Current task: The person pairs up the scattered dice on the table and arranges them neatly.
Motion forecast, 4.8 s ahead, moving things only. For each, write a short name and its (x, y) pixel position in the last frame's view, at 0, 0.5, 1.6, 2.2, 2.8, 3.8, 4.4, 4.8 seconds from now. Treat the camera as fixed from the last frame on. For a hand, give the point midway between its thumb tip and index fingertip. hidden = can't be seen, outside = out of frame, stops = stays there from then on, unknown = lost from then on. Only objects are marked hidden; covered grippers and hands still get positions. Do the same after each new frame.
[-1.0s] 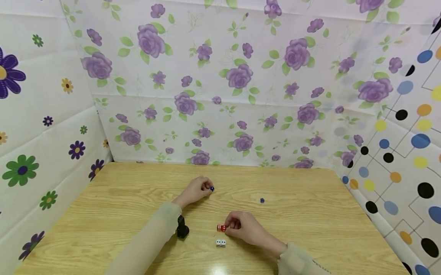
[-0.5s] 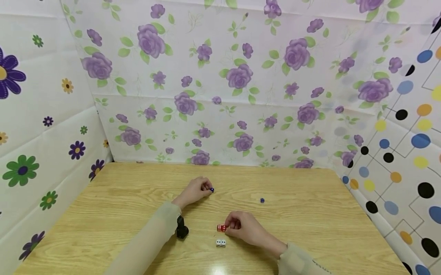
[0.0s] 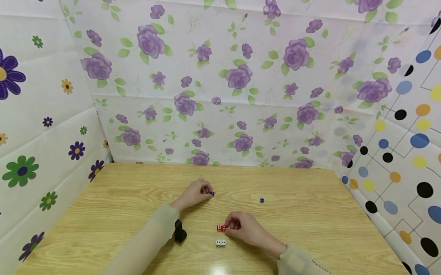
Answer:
small blue die: (213, 194) (214, 199) (220, 210) (220, 215) stops
left hand: (210, 192) (211, 199) (216, 210) (217, 214) stops
right hand: (223, 227) (223, 227) (223, 227) (223, 227) (223, 227) (224, 228) (231, 220) (246, 199)

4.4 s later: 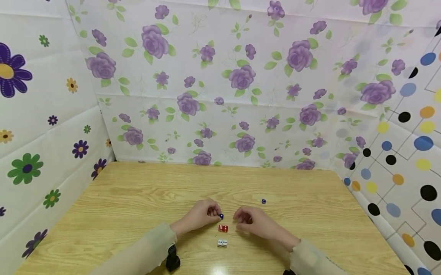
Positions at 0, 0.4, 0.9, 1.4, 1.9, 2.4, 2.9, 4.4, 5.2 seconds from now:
small blue die: (263, 201) (263, 201) (264, 200) (264, 201) (263, 202) (256, 205) (243, 209) (226, 216) (226, 216)
right hand: (232, 220) (248, 199) (258, 198) (260, 199) (260, 200) (252, 204) (240, 209) (225, 215) (224, 216)

